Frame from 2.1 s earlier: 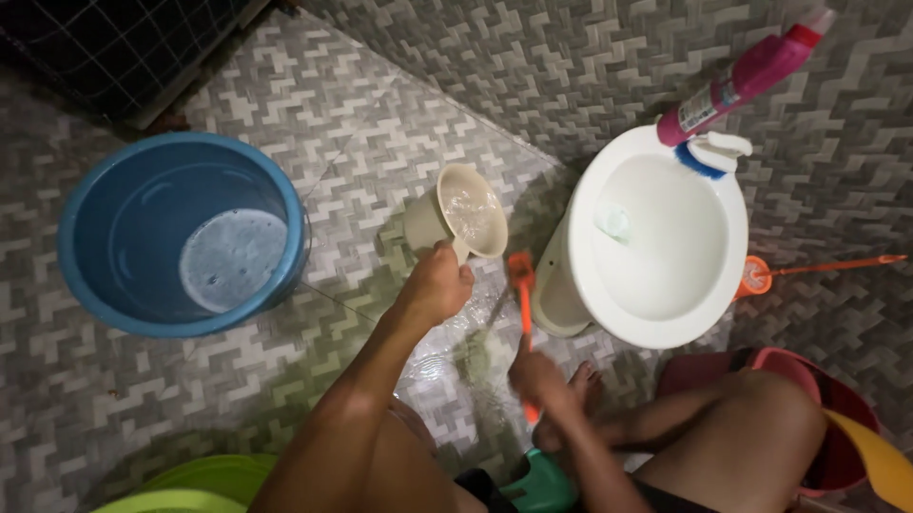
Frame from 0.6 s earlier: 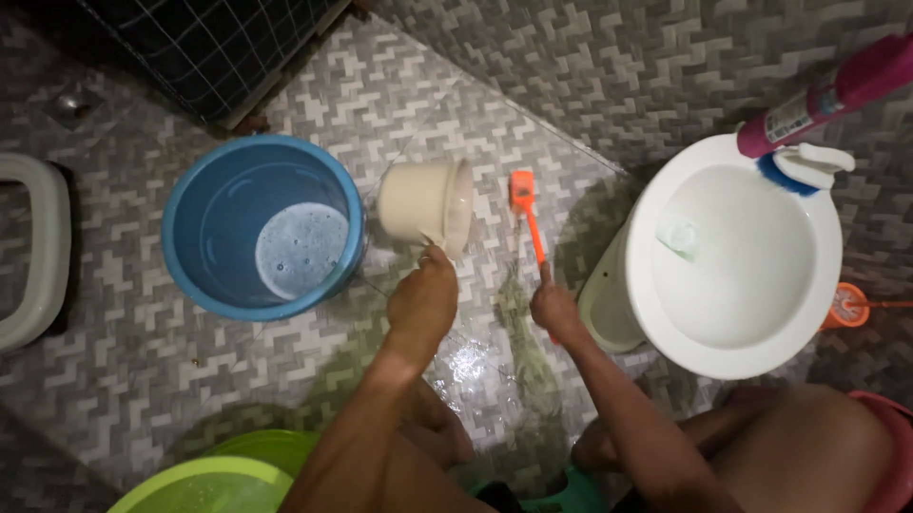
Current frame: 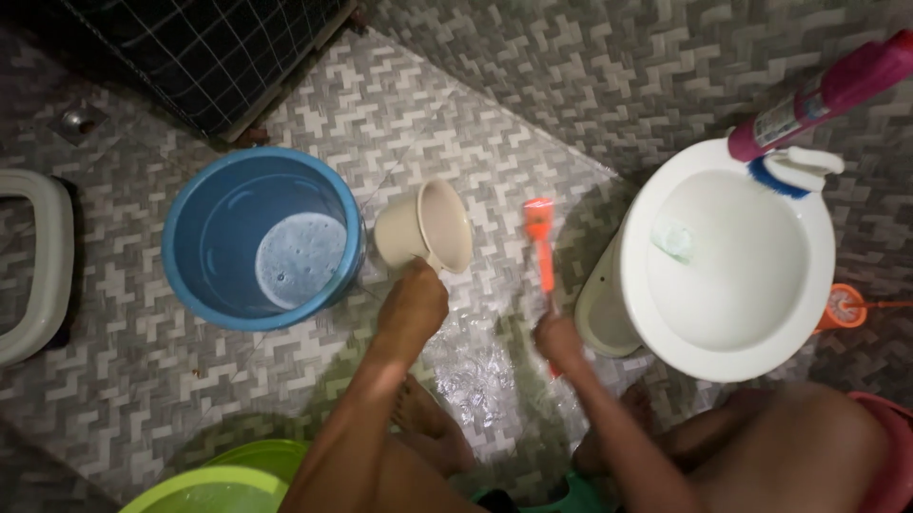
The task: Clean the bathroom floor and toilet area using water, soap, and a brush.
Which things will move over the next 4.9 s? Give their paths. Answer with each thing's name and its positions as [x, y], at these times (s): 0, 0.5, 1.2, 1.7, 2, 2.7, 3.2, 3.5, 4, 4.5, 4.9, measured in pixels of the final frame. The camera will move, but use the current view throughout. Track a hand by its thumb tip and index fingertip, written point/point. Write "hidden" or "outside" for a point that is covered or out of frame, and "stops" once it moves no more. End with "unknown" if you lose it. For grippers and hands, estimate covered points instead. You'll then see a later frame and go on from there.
beige plastic water dipper: [427, 229] [436, 204] [387, 188] [405, 203] [404, 213] [485, 223] [481, 220] [484, 235] [487, 214] [474, 224] [487, 236]
orange long-handled scrub brush: [545, 268] [563, 231] [488, 196] [480, 260] [519, 233] [576, 278] [528, 270] [541, 254] [566, 256] [580, 262] [563, 270]
left hand: [430, 286]/[422, 276] [444, 264]/[428, 256] [412, 252]/[388, 246] [417, 265]/[400, 260] [413, 267]/[398, 260] [478, 285]/[459, 275] [474, 284]/[455, 271] [475, 293]/[454, 278] [482, 284]/[465, 274] [474, 291]/[455, 279] [480, 297]/[462, 283]
right hand: [542, 323]/[561, 291] [556, 265]/[560, 260] [513, 244]/[512, 233] [505, 310]/[502, 318] [520, 275]/[519, 281] [567, 324]/[582, 298] [535, 325]/[543, 298] [550, 309]/[565, 277] [565, 323]/[577, 300] [570, 330]/[574, 328] [578, 324]/[585, 288]

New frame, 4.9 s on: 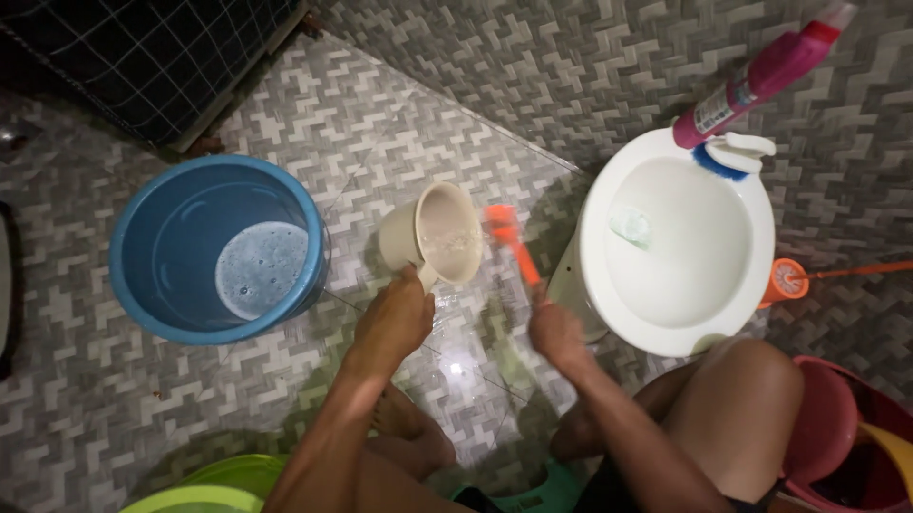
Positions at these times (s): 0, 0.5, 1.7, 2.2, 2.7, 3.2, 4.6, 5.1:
beige plastic water dipper: [434, 235] [450, 240] [378, 232] [377, 226] [377, 211] [365, 143] [277, 155] [280, 148]
orange long-handled scrub brush: [525, 265] [543, 270] [471, 228] [468, 260] [475, 238] [400, 210] [421, 118] [356, 127]
left hand: [430, 296]/[413, 283] [442, 302]/[426, 286] [389, 286]/[374, 275] [397, 284]/[379, 277] [395, 269]/[386, 261] [395, 238]/[374, 203] [308, 227]/[282, 208] [311, 224]/[277, 197]
right hand: [542, 316]/[547, 281] [548, 322]/[556, 296] [483, 286]/[491, 292] [505, 279]/[508, 269] [518, 241]/[521, 237] [451, 235]/[453, 237] [454, 177]/[456, 170] [421, 179]/[422, 164]

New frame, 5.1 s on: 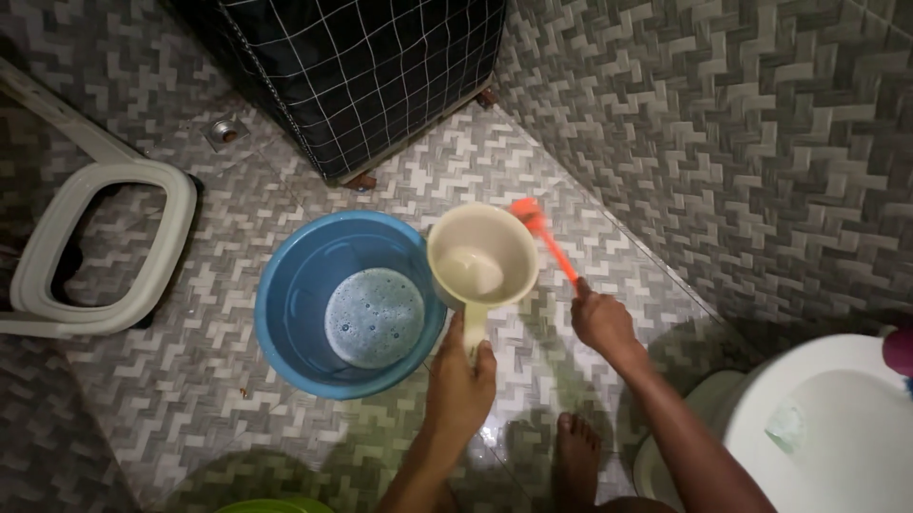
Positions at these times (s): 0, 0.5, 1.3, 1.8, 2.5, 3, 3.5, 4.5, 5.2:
beige plastic water dipper: [481, 258] [444, 247] outside outside [320, 437] [341, 419] stops
orange long-handled scrub brush: [558, 255] [487, 305] [276, 451] [358, 432] [368, 392] [384, 396] stops
blue plastic bucket: [352, 304] [352, 304] [352, 304] [352, 304] [352, 304] [344, 301] [409, 292] [466, 317] [511, 346]
left hand: [486, 346]/[459, 303] [473, 343]/[436, 298] outside outside [372, 485]/[339, 471] [346, 490]/[308, 472] [402, 442]/[370, 420] [475, 408]/[468, 392] outside
right hand: [578, 300]/[581, 282] [498, 332]/[493, 303] [353, 499]/[321, 457] [389, 457]/[380, 436] [424, 427]/[420, 405] [377, 359]/[375, 365] [479, 339]/[473, 342] [533, 349]/[546, 344] [905, 354]/outside

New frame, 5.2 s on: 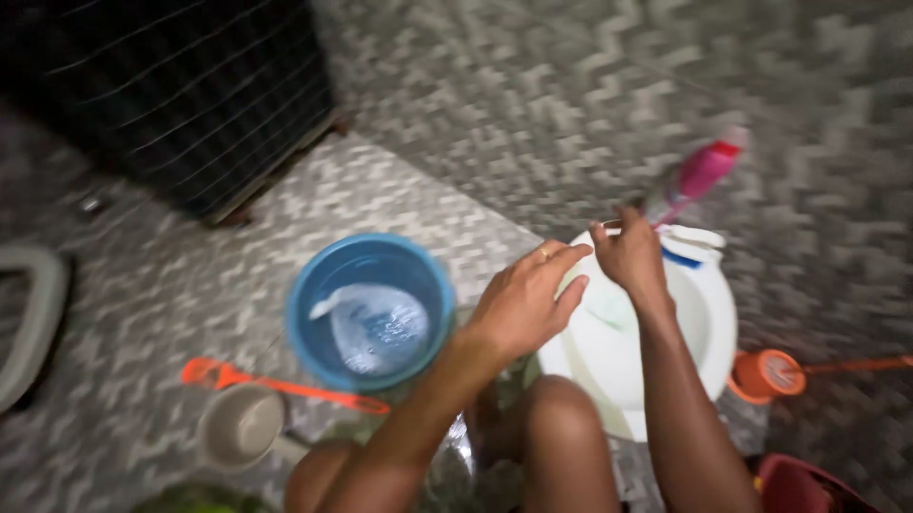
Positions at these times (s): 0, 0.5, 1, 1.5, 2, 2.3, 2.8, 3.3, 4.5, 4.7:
pink cleaner bottle: [692, 181] [697, 182] [549, 253] [382, 344] [219, 444] [189, 468] [272, 402] [260, 408] [302, 398] [342, 379]
clear bottle cap: [733, 134] [733, 134] [539, 168] [283, 348] [114, 485] outside outside outside [198, 459] [220, 449]
left hand: [584, 284]/[588, 251] [622, 268]/[624, 239] [473, 257]/[464, 217] [310, 343]/[303, 307] [133, 459]/[164, 439] [120, 511]/[150, 486] outside outside [207, 431]/[239, 440] [234, 421]/[264, 416]
right hand: [592, 227]/[613, 205] [671, 189]/[746, 174] [540, 257]/[542, 232] [384, 360]/[378, 317] [238, 457]/[211, 407] [207, 486]/[183, 433] [238, 427]/[248, 418] [217, 433]/[203, 422] [280, 447]/[244, 401] [324, 427]/[287, 382]

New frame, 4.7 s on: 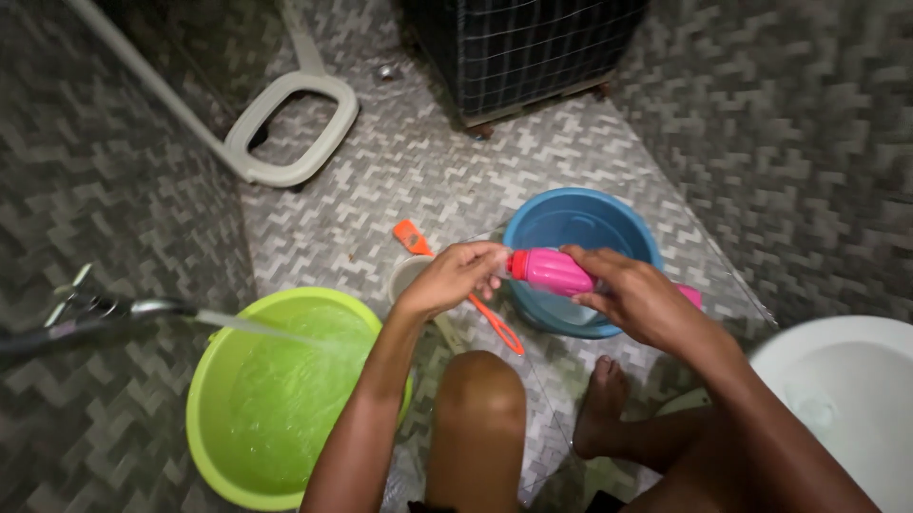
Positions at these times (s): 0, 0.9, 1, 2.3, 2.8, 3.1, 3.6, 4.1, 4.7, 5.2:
beige plastic water dipper: [411, 281] [411, 281] [411, 281] [411, 281] [411, 281] [411, 281] [408, 282] [388, 252] [274, 297] [276, 292]
pink cleaner bottle: [592, 278] [750, 321] [794, 324] outside outside outside hidden hidden hidden hidden
clear bottle cap: [501, 264] [780, 282] [847, 270] outside outside hidden hidden hidden hidden hidden
left hand: [501, 252]/[509, 265] [754, 305]/[777, 274] [855, 336]/[912, 285] outside outside [640, 248]/[638, 191] [389, 291]/[371, 259] [358, 299]/[336, 271] [217, 366]/[179, 350] [219, 363]/[192, 345]
right hand: [575, 301]/[567, 249] [781, 354]/[807, 301] [817, 350]/[864, 309] outside outside [644, 269]/[647, 237] [417, 288]/[420, 279] [406, 293]/[416, 270] [308, 329]/[312, 298] [303, 328]/[312, 297]

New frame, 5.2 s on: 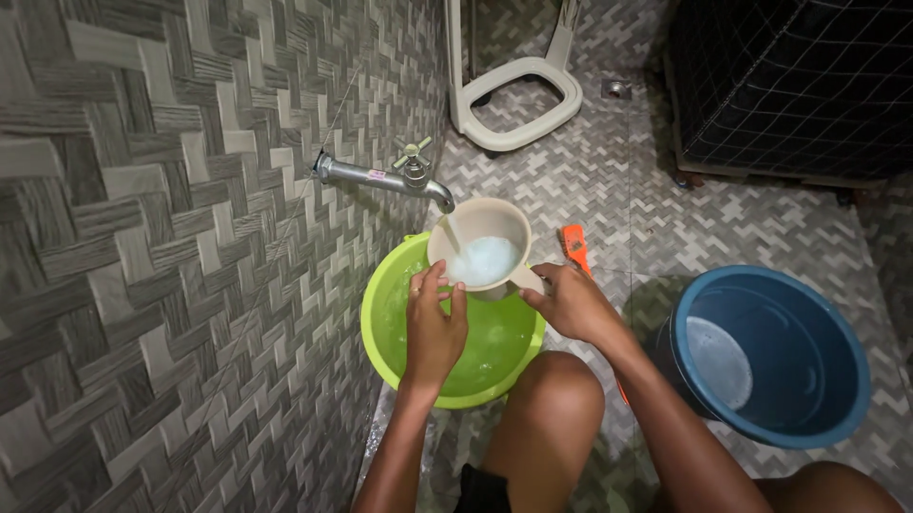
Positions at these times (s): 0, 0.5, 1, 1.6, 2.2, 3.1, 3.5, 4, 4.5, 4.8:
beige plastic water dipper: [482, 249] [486, 250] [486, 250] [484, 249] [485, 250] [480, 245] [484, 240] [718, 238] outside outside
left hand: [459, 286]/[444, 261] [462, 286]/[445, 259] [462, 283]/[447, 257] [460, 283]/[445, 259] [457, 283]/[443, 258] [453, 282]/[440, 258] [457, 281]/[442, 256] [627, 278]/[625, 253] [845, 361]/[838, 344] [851, 369]/[846, 354]
right hand: [522, 293]/[533, 271] [525, 294]/[537, 273] [524, 296]/[538, 273] [524, 295]/[538, 271] [527, 296]/[538, 271] [520, 294]/[530, 277] [526, 292]/[533, 274] [783, 336]/[793, 311] outside outside

